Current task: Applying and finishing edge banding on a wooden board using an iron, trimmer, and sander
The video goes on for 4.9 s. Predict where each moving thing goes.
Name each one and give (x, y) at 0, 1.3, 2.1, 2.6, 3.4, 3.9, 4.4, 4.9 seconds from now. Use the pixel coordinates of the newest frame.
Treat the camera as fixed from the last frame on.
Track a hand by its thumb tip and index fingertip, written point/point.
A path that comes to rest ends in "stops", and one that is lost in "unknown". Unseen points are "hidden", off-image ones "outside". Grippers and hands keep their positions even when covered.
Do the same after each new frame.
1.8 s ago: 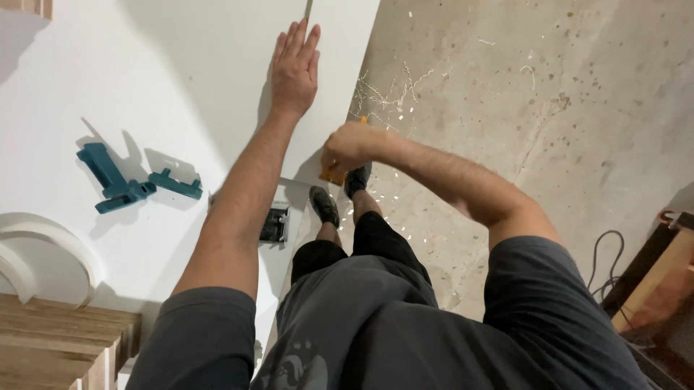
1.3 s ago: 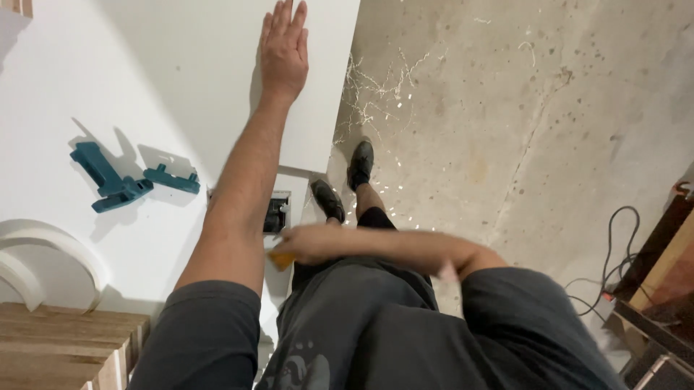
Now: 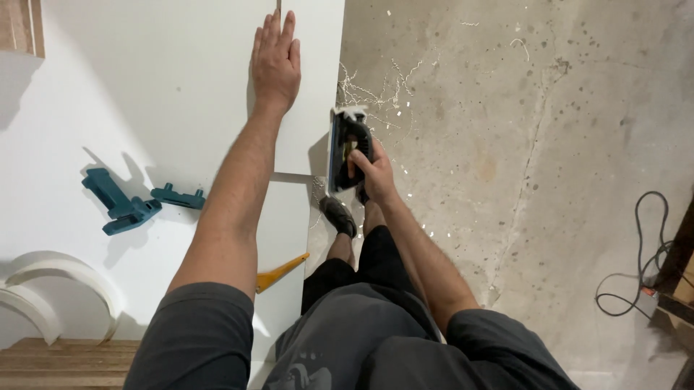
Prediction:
black hand sanding block: (349, 151) (336, 130) (344, 59) (338, 82) outside (335, 68) (336, 48) (337, 27)
left hand: (295, 41)/(290, 12) (288, 42)/(289, 16) (288, 45)/(288, 17) (285, 43)/(277, 17) (275, 42)/(283, 14) stops
right hand: (351, 154)/(354, 144) (346, 117)/(348, 115) (355, 34)/(354, 31) (342, 68)/(345, 74) outside (332, 72)/(338, 73) unknown

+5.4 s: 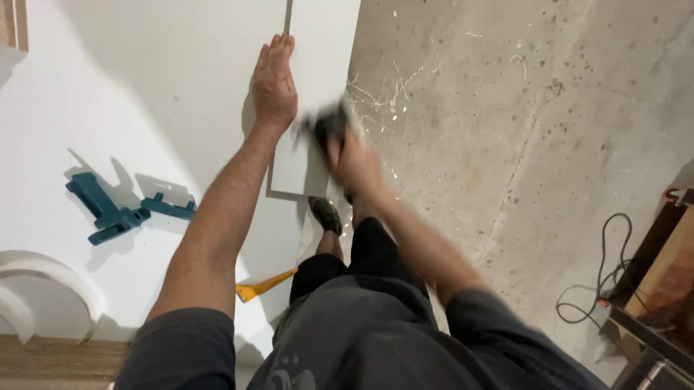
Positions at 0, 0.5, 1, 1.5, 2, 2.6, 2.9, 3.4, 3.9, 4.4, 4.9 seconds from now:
white laminated board: (314, 80) (314, 80) (314, 80) (314, 80) (314, 80) (314, 80) (314, 80) (314, 80) (451, 95) (425, 144) (329, 100)
black hand sanding block: (330, 139) (328, 185) (333, 160) (352, 48) (279, 248) (269, 264) stops
left hand: (283, 62)/(293, 38) (284, 61)/(293, 36) (284, 61)/(293, 34) (283, 60)/(293, 37) (288, 62)/(296, 38) (288, 67)/(296, 44) (286, 67)/(296, 43) (286, 67)/(294, 45) (434, 140)/(419, 107) (424, 162)/(422, 157) (319, 91)/(301, 63)
right hand: (333, 137)/(342, 133) (336, 166)/(339, 164) (346, 140)/(355, 131) (351, 71)/(360, 61) (247, 274)/(259, 264) (369, 78)/(332, 65) (366, 15)/(354, 3) (338, 154)/(338, 146) (430, 173)/(436, 150) (444, 130)/(438, 133) (343, 99)/(348, 84)

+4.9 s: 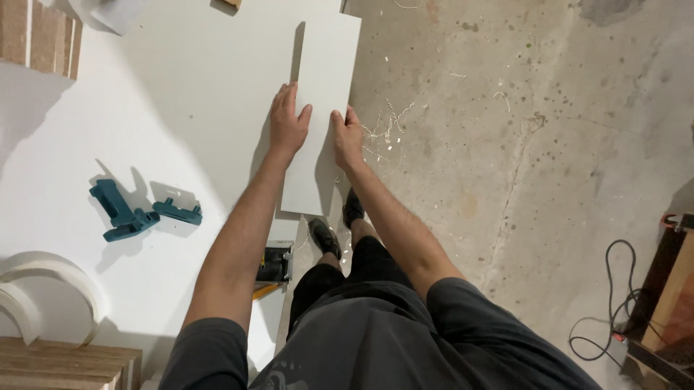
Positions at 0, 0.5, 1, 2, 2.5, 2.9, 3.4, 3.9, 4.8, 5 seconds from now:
black hand sanding block: (269, 263) (269, 263) (269, 263) (269, 263) (269, 263) (269, 263) (269, 263) (269, 263) (260, 282) (339, 234)
small teal edge trimmer: (177, 212) (177, 212) (174, 209) (324, 220) (328, 213) (341, 151) (361, 27) (373, 82) hidden hidden
right hand: (332, 111)/(337, 100) (325, 137)/(337, 130) (254, 244)/(255, 227) (324, 215)/(326, 206) (325, 203)/(331, 194) (338, 139)/(342, 133) (359, 9)/(357, 14) (378, 66)/(365, 61) (268, 290)/(263, 271) (342, 228)/(339, 219)

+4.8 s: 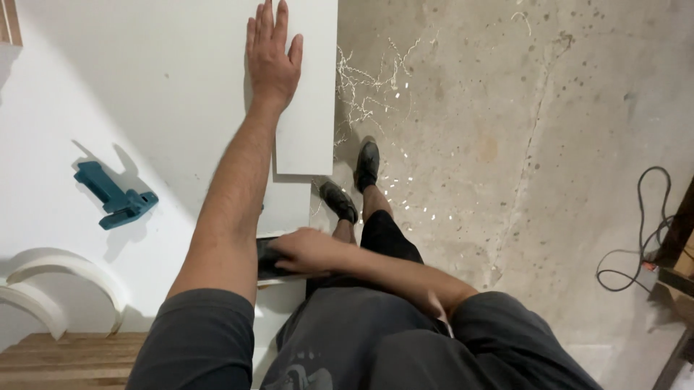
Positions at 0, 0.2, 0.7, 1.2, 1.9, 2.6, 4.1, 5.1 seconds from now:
black hand sanding block: (271, 256) (350, 193) (364, 146) (343, 88) outside (339, 65) (330, 151) outside
right hand: (281, 263)/(272, 244) (353, 185)/(348, 176) (383, 139)/(367, 136) (360, 63)/(352, 86) outside (358, 24)/(354, 51) (341, 123)/(340, 145) outside/(346, 10)

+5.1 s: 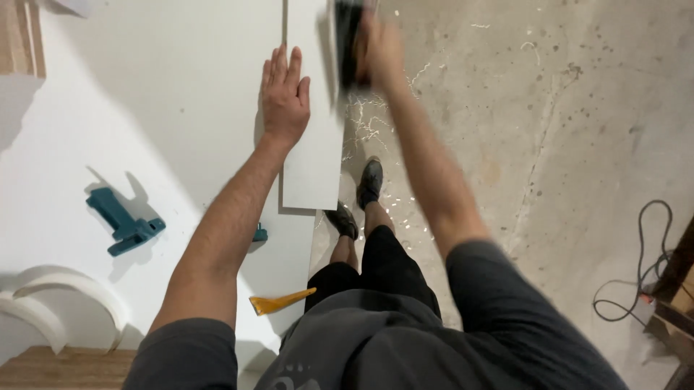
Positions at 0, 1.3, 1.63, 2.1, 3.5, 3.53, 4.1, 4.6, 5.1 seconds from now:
black hand sanding block: (351, 46) (276, 263) stops
yellow scraper: (280, 301) (271, 311) (333, 238) (332, 240) (346, 130) (346, 123) (360, 20) outside (347, 223)
right hand: (366, 32)/(363, 58) (281, 311)/(273, 307) (329, 243)/(330, 245) (330, 235)/(330, 244) (343, 120)/(341, 128) (343, 113)/(342, 121) (356, 11)/(355, 18) outside (329, 240)/(333, 220)

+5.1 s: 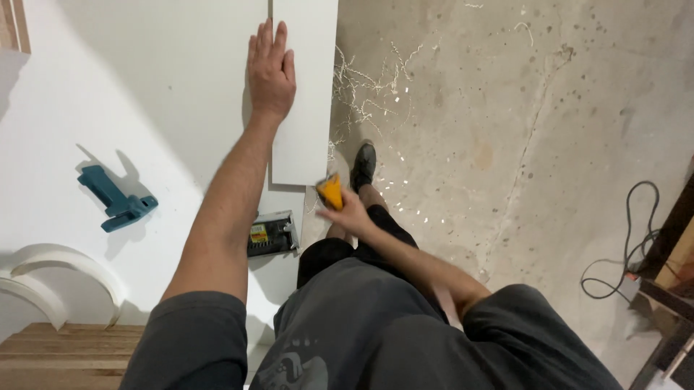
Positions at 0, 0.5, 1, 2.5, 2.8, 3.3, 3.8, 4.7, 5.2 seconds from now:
black hand sanding block: (265, 236) (265, 236) (271, 239) (343, 44) (332, 129) (333, 122) (340, 53) (333, 57) (323, 146)
yellow scraper: (334, 197) (272, 260) (258, 277) stops
left hand: (289, 51)/(282, 23) (288, 46)/(284, 25) (290, 46)/(284, 21) (284, 47)/(282, 20) (280, 45)/(280, 20) (283, 48)/(282, 21) (281, 52)/(281, 24) (273, 52)/(278, 25) (272, 48)/(277, 22)
right hand: (317, 214)/(321, 194) (247, 280)/(248, 286) (271, 253)/(265, 241) (347, 27)/(349, 47) (337, 116)/(340, 119) (346, 103)/(346, 122) (355, 45)/(351, 54) (339, 35)/(336, 58) (332, 129)/(333, 129)

